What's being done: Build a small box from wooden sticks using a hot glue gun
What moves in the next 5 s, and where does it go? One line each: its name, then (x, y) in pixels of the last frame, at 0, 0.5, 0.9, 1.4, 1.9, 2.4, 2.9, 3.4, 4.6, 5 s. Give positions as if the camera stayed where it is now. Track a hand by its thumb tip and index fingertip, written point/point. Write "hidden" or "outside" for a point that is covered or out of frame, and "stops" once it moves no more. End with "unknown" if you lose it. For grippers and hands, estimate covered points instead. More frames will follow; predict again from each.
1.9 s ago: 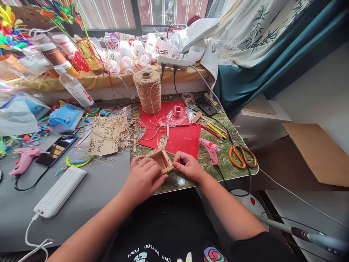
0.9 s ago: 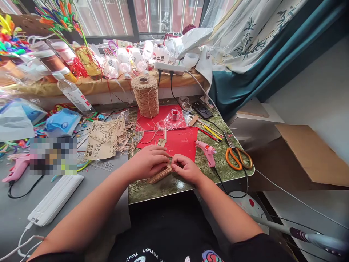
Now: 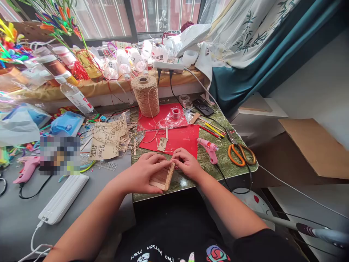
small wooden stick box: (162, 175) (164, 174) (168, 174) stops
pink hot glue gun: (209, 148) (209, 148) (209, 147) (192, 158) (184, 163) (182, 164) (181, 164) (183, 169) (195, 172) (194, 177)
left hand: (162, 191)/(174, 162) (168, 191)/(173, 162) (174, 188)/(170, 160) (173, 189)/(169, 161) (172, 188)/(168, 161) (172, 188)/(167, 162) (172, 188)/(168, 162) (172, 188)/(168, 162) (171, 169)/(168, 163) (168, 169)/(168, 162)
right hand: (173, 160)/(171, 161) (201, 169)/(205, 165) (205, 154)/(209, 149) (190, 166)/(182, 157) (182, 168)/(188, 172) (182, 169)/(191, 173) (183, 169)/(191, 173) (183, 173)/(192, 178) (189, 180)/(183, 171) (191, 185)/(184, 178)

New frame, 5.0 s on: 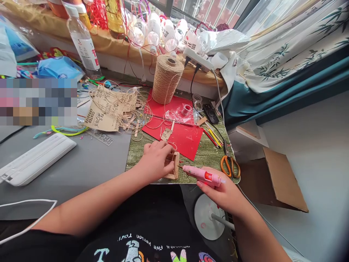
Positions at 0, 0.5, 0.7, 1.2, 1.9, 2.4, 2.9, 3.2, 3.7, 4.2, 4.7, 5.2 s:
pink hot glue gun: (203, 175) (200, 181) (199, 181) (200, 186) (198, 188) (197, 189) (196, 189) (206, 188) (213, 164) (216, 149) stops
left hand: (173, 161)/(174, 154) (172, 162)/(176, 157) (173, 164)/(173, 170) (169, 165)/(169, 171) (168, 165)/(167, 171) (168, 165)/(168, 171) (168, 165)/(167, 170) (169, 164)/(168, 170) (167, 163)/(169, 167) (168, 163)/(169, 167) (169, 162)/(173, 163) (171, 161)/(176, 152)
right hand: (197, 182)/(189, 174) (197, 187)/(198, 189) (197, 188)/(204, 191) (200, 192)/(204, 196) (200, 195)/(206, 199) (198, 195)/(205, 200) (196, 194)/(206, 200) (200, 190)/(199, 191) unknown

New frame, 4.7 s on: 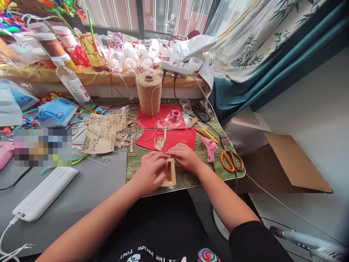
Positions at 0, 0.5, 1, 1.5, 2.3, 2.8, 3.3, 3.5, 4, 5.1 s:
left hand: (162, 171)/(166, 170) (165, 169)/(168, 160) (169, 172)/(168, 160) (169, 172)/(168, 161) (169, 172)/(168, 161) (169, 172)/(168, 161) (170, 169)/(176, 164) (170, 170)/(176, 168) (171, 172)/(177, 168) (175, 174)/(179, 165)
right hand: (171, 155)/(165, 154) (169, 147)/(163, 146) (171, 147)/(166, 146) (173, 147)/(168, 146) (173, 148)/(168, 147) (173, 153)/(167, 152) (170, 156)/(166, 154) (170, 156)/(166, 155) (169, 158)/(167, 158) (170, 157)/(168, 158)

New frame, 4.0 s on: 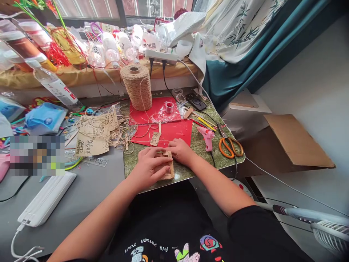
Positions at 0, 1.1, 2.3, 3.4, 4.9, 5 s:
small wooden stick box: (166, 166) (167, 165) (151, 162) (154, 158) (148, 157) (148, 157)
orange-handled scissors: (228, 143) (228, 143) (228, 143) (228, 143) (227, 142) (234, 138)
jute twine strand: (167, 148) (166, 148) (165, 141) (166, 156) (165, 145) (165, 145)
left hand: (167, 166)/(172, 162) (171, 168)/(174, 158) (136, 168)/(154, 151) (158, 165)/(159, 157) (153, 167)/(151, 147) (153, 167)/(151, 147)
right hand: (165, 152)/(164, 152) (166, 151)/(165, 152) (172, 149)/(164, 144) (168, 156)/(166, 157) (230, 150)/(234, 142) (234, 148)/(239, 141)

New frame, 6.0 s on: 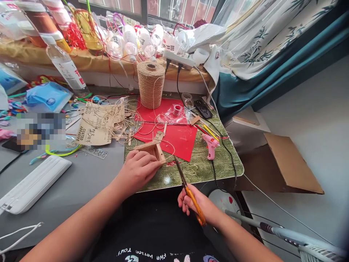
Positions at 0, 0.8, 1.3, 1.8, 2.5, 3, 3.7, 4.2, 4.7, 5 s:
orange-handled scissors: (189, 193) (180, 190) (178, 184) (178, 182) (179, 182) (179, 182) (181, 181) (180, 181) (187, 165) (185, 160)
right hand: (182, 198)/(184, 200) (172, 196)/(181, 192) (172, 191)/(182, 188) (173, 189)/(181, 185) (176, 187)/(185, 184) (176, 185)/(184, 184) (177, 186)/(185, 186) (177, 183)/(185, 184) (185, 170)/(188, 170) (185, 165)/(182, 159)

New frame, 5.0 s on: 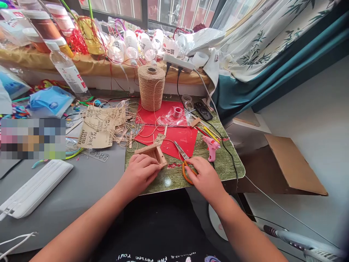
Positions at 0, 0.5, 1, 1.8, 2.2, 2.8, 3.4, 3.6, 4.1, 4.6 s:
left hand: (158, 170)/(162, 168) (159, 169)/(163, 169) (159, 169)/(163, 169) (159, 169)/(162, 169) (159, 169)/(162, 168) (160, 169)/(162, 169) (161, 169)/(162, 169) (157, 171)/(158, 161) (140, 167)/(140, 153) (144, 170)/(140, 155)
right hand: (186, 167)/(182, 161) (169, 165)/(164, 163) (170, 169)/(163, 163) (170, 168)/(165, 163) (172, 165)/(173, 169) (166, 158)/(170, 163) (166, 159)/(166, 159) stops

